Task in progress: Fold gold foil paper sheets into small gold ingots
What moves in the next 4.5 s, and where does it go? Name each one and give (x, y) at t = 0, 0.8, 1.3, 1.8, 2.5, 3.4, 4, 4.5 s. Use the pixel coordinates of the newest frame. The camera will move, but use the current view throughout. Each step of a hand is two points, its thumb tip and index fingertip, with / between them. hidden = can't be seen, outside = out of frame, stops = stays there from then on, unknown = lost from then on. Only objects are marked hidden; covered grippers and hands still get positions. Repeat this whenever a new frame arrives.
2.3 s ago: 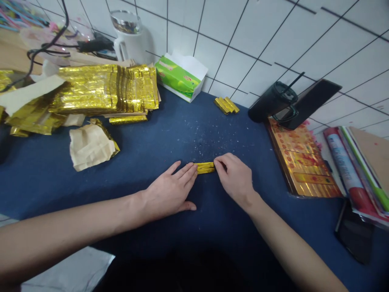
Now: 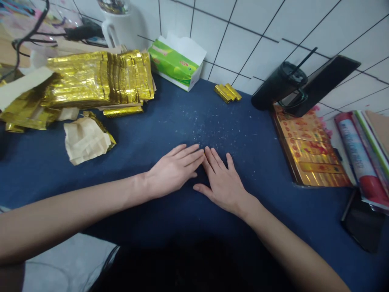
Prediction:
left hand: (194, 171)/(202, 159) (196, 200)/(199, 166) (196, 203)/(200, 166) (183, 181)/(197, 165) (198, 199)/(204, 159) (195, 201)/(201, 159) (186, 192)/(200, 158) (203, 207)/(211, 163)
right hand: (193, 186)/(200, 155) (193, 190)/(195, 152) (199, 180)/(202, 149) (198, 189)/(204, 158) (198, 188)/(205, 157) (195, 194)/(200, 163) (196, 199)/(204, 167) (198, 195)/(204, 166)

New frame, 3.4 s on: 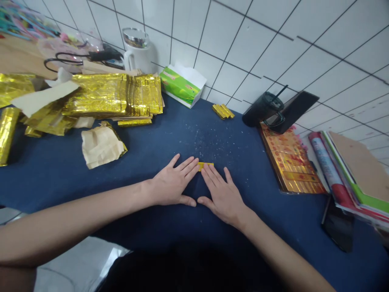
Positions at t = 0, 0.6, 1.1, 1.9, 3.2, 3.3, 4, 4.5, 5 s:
left hand: (197, 205)/(201, 167) (189, 197)/(201, 166) (204, 209)/(210, 170) (200, 219)/(201, 176) (210, 215)/(216, 174) (207, 210)/(213, 172) (196, 219)/(200, 179) (196, 217)/(200, 179) (207, 211)/(210, 171)
right hand: (197, 198)/(201, 170) (199, 202)/(204, 174) (200, 200)/(204, 174) (209, 184)/(207, 164) (204, 203)/(207, 176) (205, 203)/(207, 176) (209, 190)/(211, 165) (205, 193)/(206, 168) (204, 196)/(209, 170)

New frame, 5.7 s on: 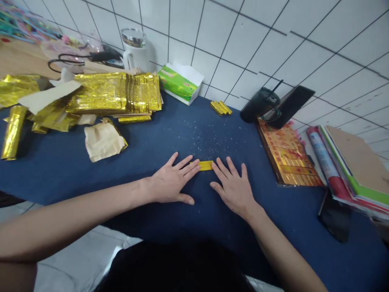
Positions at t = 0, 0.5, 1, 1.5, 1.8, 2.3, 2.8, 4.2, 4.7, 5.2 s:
right hand: (212, 181)/(215, 163) (209, 176)/(203, 167) (208, 181)/(203, 165) (207, 182)/(203, 164) (208, 183)/(204, 165) (198, 189)/(201, 163) (203, 185)/(206, 162) (207, 167)/(206, 169) (206, 161)/(206, 163) (206, 165)/(207, 166)

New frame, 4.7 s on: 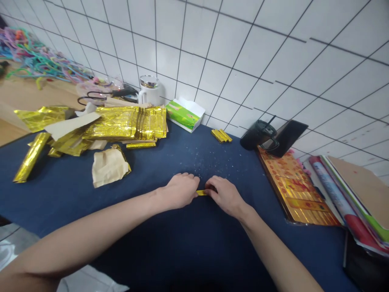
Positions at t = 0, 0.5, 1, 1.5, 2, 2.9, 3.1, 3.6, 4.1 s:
folded gold foil strip: (201, 192) (206, 191) (223, 160) (224, 163) (220, 165) (220, 161) (231, 164) (230, 182) (224, 170)
left hand: (197, 194)/(196, 190) (199, 189)/(202, 188) (229, 168)/(226, 169) (232, 159)/(230, 158) (228, 152)/(223, 155) (229, 151)/(225, 156) (227, 159)/(220, 164) (227, 172)/(220, 177) (224, 162)/(216, 168)
right hand: (207, 190)/(207, 192) (207, 195)/(209, 196) (220, 171)/(220, 176) (219, 170)/(218, 174) (217, 171)/(211, 174) (225, 170)/(219, 177) (238, 166)/(236, 177) (227, 181)/(228, 187) (225, 175)/(227, 189)

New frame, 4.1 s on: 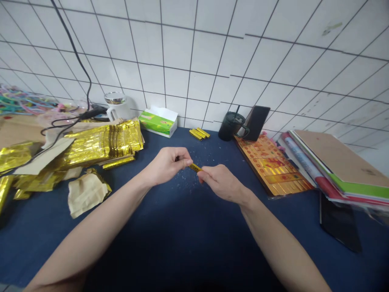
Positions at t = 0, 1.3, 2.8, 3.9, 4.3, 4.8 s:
folded gold foil strip: (196, 168) (198, 172) (201, 175) (200, 179) (199, 180) (197, 172)
left hand: (192, 162)/(187, 168) (194, 165)/(183, 175) (199, 171)/(187, 180) (198, 180)/(191, 189) (198, 174)/(186, 186) (193, 168)/(189, 175)
right hand: (198, 172)/(203, 185) (200, 175)/(205, 187) (204, 177)/(210, 189) (202, 177)/(201, 169) (203, 181)/(208, 191) (202, 175)/(208, 187)

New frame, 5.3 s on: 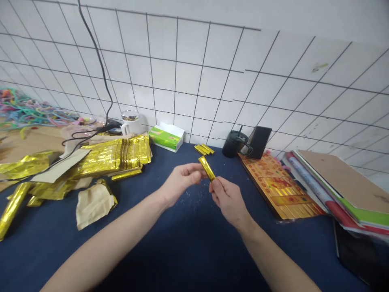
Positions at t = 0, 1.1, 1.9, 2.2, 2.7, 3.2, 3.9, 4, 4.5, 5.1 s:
folded gold foil strip: (207, 169) (205, 200) (202, 176) (198, 180) (200, 181) (202, 182) (197, 183) (196, 182) (202, 189) (203, 189)
left hand: (204, 172)/(207, 170) (206, 183)/(198, 184) (193, 157)/(188, 180) (197, 172)/(186, 184) (206, 185)/(198, 195) (196, 170)/(185, 182) (211, 179)/(201, 193) (212, 179)/(198, 193) (200, 172)/(194, 191) (205, 178)/(196, 192)
right hand: (212, 179)/(211, 193) (202, 193)/(205, 208) (211, 182)/(211, 184) (206, 183)/(206, 177) (203, 190)/(205, 202) (210, 186)/(215, 200) (208, 187)/(213, 207) (206, 189)/(213, 209) (210, 190)/(221, 210) (206, 192)/(212, 208)

